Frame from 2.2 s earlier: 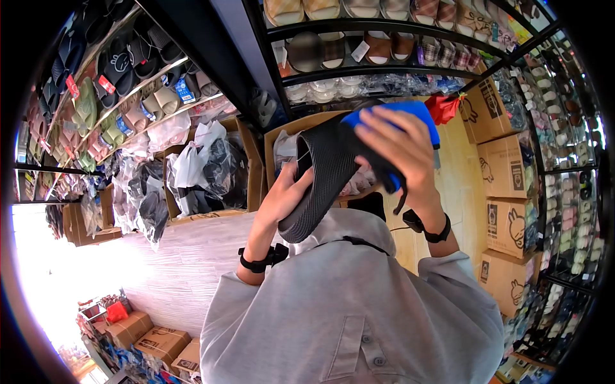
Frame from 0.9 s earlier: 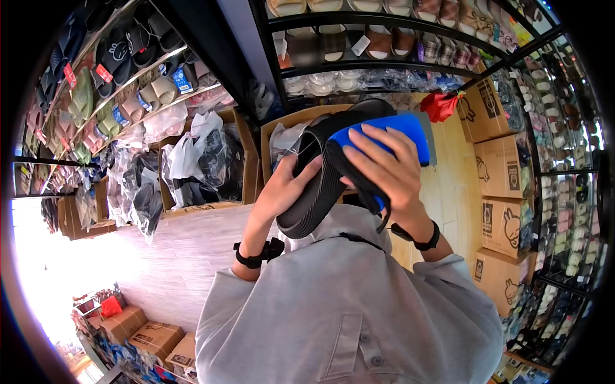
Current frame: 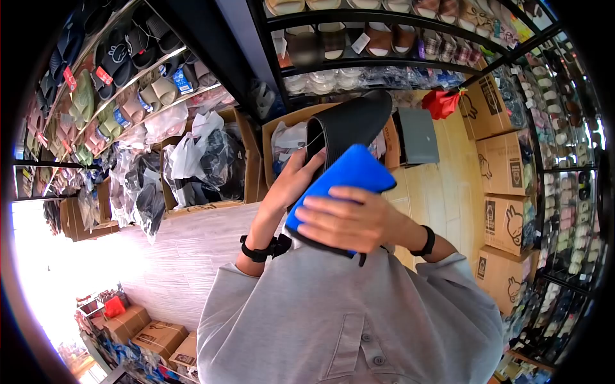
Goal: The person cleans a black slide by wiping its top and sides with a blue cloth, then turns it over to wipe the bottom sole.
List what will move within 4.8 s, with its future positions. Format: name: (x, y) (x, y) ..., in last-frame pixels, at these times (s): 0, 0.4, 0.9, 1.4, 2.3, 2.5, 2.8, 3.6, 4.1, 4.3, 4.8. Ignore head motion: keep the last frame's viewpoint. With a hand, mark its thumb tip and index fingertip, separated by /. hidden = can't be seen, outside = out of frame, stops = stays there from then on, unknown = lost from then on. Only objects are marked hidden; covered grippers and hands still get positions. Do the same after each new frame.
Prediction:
blue cloth with black edge: (342, 196) (344, 196) (394, 137) (374, 144) (375, 142) (358, 172) (398, 130) (357, 181) (357, 182) (386, 144) (386, 147)
left hand: (324, 151)/(320, 159) (324, 153)/(329, 145) (323, 146)/(330, 160) (317, 145)/(325, 153) (322, 141)/(327, 153) (319, 137)/(314, 151) (327, 138)/(322, 157) (322, 140)/(312, 155) (321, 145)/(306, 157) (328, 148)/(316, 164) (329, 150)/(317, 144)
right hand: (325, 229)/(305, 224) (320, 231)/(302, 223) (360, 150)/(363, 123) (349, 171)/(338, 151) (346, 168)/(337, 145) (341, 201)/(325, 189) (363, 150)/(361, 126) (338, 205)/(322, 194) (337, 208)/(320, 198) (362, 163)/(353, 142) (360, 164)/(356, 142)

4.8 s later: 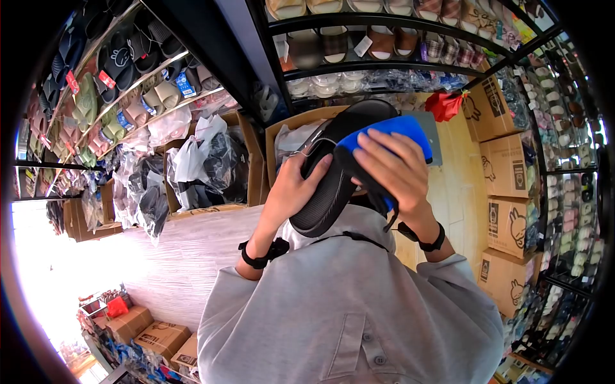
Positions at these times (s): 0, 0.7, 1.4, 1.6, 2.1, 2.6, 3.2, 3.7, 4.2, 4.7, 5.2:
black slide sandal: (338, 165) (338, 160) (328, 160) (328, 158) (325, 155) (332, 152) (330, 154) (333, 156) (334, 155) stops
blue cloth with black edge: (386, 155) (366, 179) (365, 166) (364, 165) (346, 181) (350, 185) (361, 174) (372, 165) (378, 157) (375, 160) (370, 163)
left hand: (330, 156)/(319, 150) (318, 152)/(316, 161) (292, 149)/(303, 159) (288, 149)/(306, 157) (281, 146)/(300, 147) (293, 140)/(304, 142) (283, 139)/(311, 143) (289, 140)/(320, 146) (296, 137)/(321, 143) (297, 135)/(322, 150) (298, 133)/(323, 149)
right hand: (360, 171)/(356, 149) (344, 202)/(328, 190) (346, 195)/(330, 178) (343, 195)/(327, 180) (331, 209)/(311, 197) (331, 212)/(311, 203) (344, 201)/(325, 188) (351, 188)/(338, 166) (347, 183)/(342, 158) (341, 187)/(337, 161) (338, 191)/(328, 171)

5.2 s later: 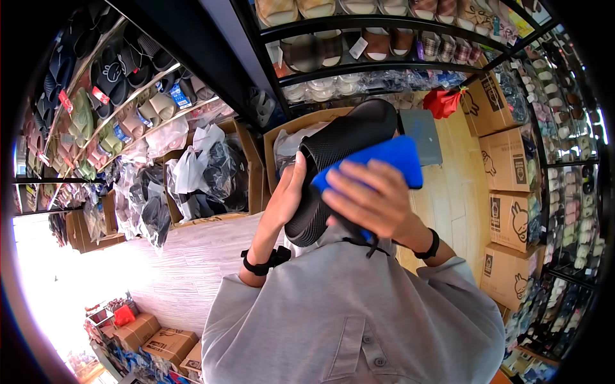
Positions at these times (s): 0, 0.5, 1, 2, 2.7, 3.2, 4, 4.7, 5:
blue cloth with black edge: (369, 180) (380, 162) (394, 139) (363, 161) (382, 149) (372, 154) (355, 187) (375, 170) (368, 175)
left hand: (295, 148)/(322, 160) (309, 149)/(332, 166) (313, 148)/(333, 164) (312, 151)/(318, 173) (306, 147)/(323, 171) (298, 144)/(322, 160) (299, 145)/(310, 170) (307, 153)/(306, 177) (303, 152)/(306, 172)
right hand: (337, 208)/(327, 191) (337, 190)/(337, 159) (354, 150)/(355, 119) (350, 182)/(331, 167) (347, 165)/(350, 132) (348, 174)/(343, 144) (327, 225)/(319, 202) (341, 196)/(343, 167) (340, 206)/(334, 185)

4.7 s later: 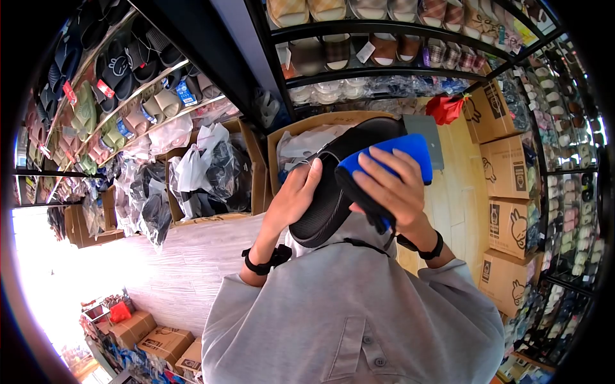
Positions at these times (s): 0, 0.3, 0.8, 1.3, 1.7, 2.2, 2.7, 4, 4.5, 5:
blue cloth with black edge: (386, 174) (378, 179) (382, 177) (381, 176) (360, 203) (352, 210) (355, 204) (372, 191) (386, 176) (379, 181)
left hand: (317, 155)/(314, 179) (314, 154)/(314, 174) (306, 147)/(318, 164) (315, 154)/(316, 170) (304, 143)/(324, 158) (303, 147)/(320, 165) (313, 154)/(324, 158) (314, 155)/(325, 166) (318, 150)/(334, 172) (315, 147)/(334, 170)
right hand: (351, 199)/(356, 170) (350, 208)/(346, 188) (357, 204)/(350, 185) (349, 205)/(349, 178) (342, 230)/(326, 221) (333, 240)/(316, 231) (336, 234)/(319, 227) (347, 222)/(336, 206) (351, 206)/(352, 180) (345, 214)/(342, 190)

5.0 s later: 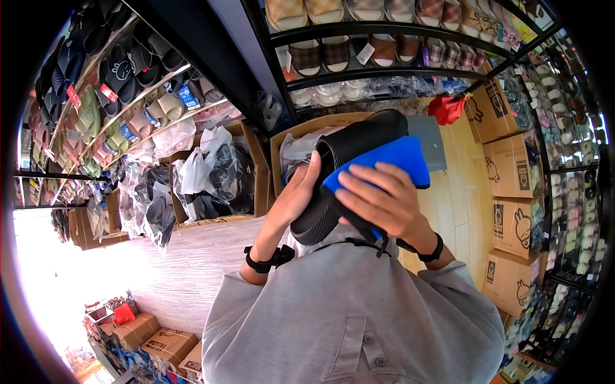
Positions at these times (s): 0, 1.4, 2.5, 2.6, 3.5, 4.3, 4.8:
blue cloth with black edge: (377, 180) (387, 162) (374, 183) (382, 170) (391, 166) stops
left hand: (314, 148)/(334, 171) (312, 147)/(331, 169) (304, 143)/(323, 156) (305, 146)/(325, 161) (307, 149)/(330, 165) (304, 146)/(332, 158) (310, 151)/(325, 166)
right hand: (343, 213)/(339, 189) (353, 187)/(356, 156) (344, 210)/(337, 189) (353, 198)/(348, 173) (357, 190)/(359, 163) (355, 199)/(354, 174) (358, 191)/(359, 163)

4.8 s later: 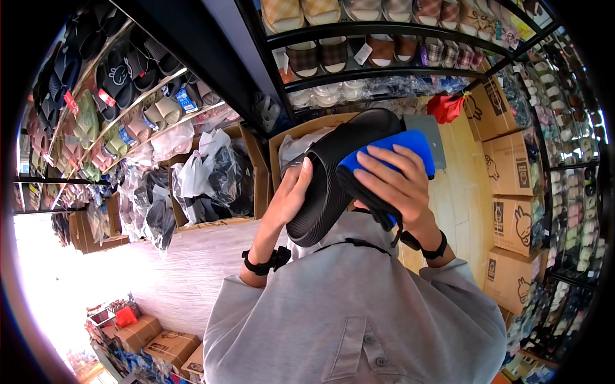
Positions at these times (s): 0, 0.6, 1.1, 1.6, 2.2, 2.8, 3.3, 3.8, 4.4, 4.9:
black slide sandal: (336, 171) (336, 167) (332, 167) (335, 165) (339, 171) (342, 180) (347, 182) (348, 182) (352, 186) (353, 181)
blue cloth with black edge: (387, 170) (389, 162) (381, 162) (374, 171) (375, 185) (395, 179) (402, 182) (394, 195) (382, 208) (386, 195)
left hand: (308, 155)/(324, 169) (305, 150)/(321, 165) (302, 149)/(322, 165) (301, 152)/(314, 167) (305, 152)/(319, 168) (315, 159)/(332, 177) (317, 163)/(329, 183) (311, 164)/(328, 184) (320, 169)/(330, 187) (324, 162)/(333, 184)
right hand: (357, 195)/(357, 168) (350, 191)/(352, 161) (346, 191)/(345, 160) (345, 202)/(336, 182) (347, 212)/(339, 194) (363, 201)/(367, 173) (366, 203)/(374, 177) (354, 217)/(361, 190) (358, 229)/(347, 217) (361, 218)/(349, 204)

